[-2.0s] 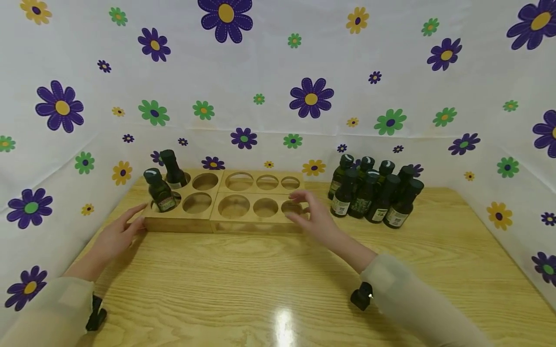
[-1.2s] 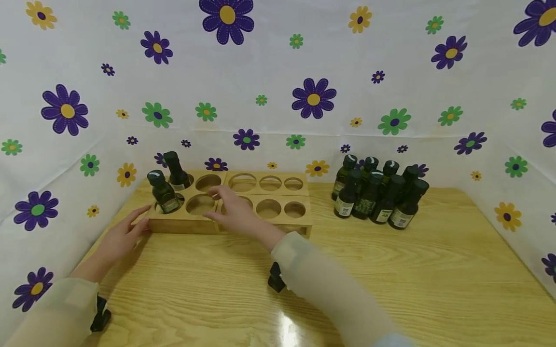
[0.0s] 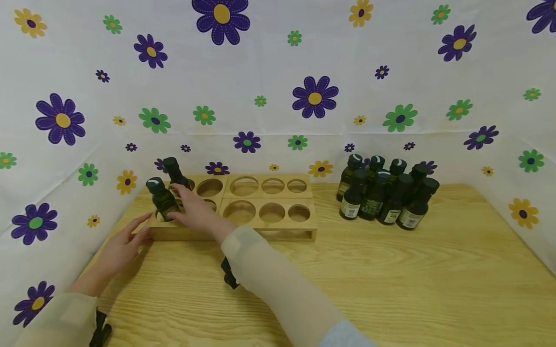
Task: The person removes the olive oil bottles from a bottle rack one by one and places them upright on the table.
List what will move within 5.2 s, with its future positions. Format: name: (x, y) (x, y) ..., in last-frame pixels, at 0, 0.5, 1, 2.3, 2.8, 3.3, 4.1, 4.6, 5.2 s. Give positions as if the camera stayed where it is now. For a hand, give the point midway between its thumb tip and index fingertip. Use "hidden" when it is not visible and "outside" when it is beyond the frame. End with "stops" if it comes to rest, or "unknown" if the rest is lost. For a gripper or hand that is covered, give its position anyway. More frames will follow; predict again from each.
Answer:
dark olive oil bottle with green label and white-marked cap: (162, 199) (162, 198) (163, 200) (208, 180) (255, 193) (311, 199) (368, 206) (374, 210) (374, 210)
right hand: (175, 198) (171, 198) (172, 201) (215, 177) (260, 190) (313, 197) (370, 203) (377, 206) (377, 206)

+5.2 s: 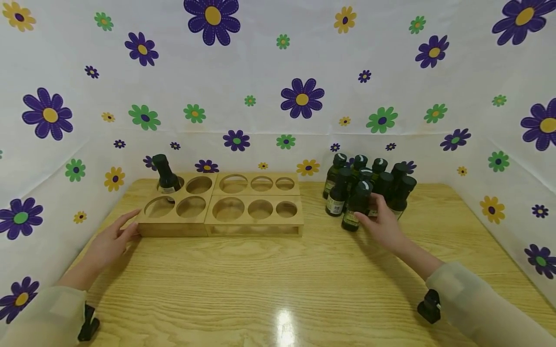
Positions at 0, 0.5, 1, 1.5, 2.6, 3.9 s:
right hand: (361, 203) (369, 210) (332, 209) (283, 199) (199, 184) (178, 178)

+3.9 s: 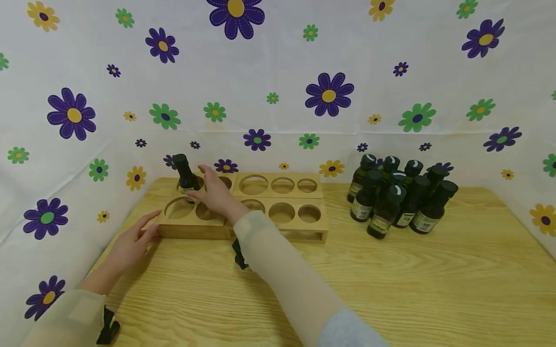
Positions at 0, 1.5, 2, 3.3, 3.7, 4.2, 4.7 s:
dark olive oil bottle with white label: (187, 175) (186, 178) (188, 174) (228, 167) (258, 174) (306, 183) (370, 194)
right hand: (197, 178) (191, 177) (193, 175) (232, 168) (261, 174) (307, 183) (371, 195)

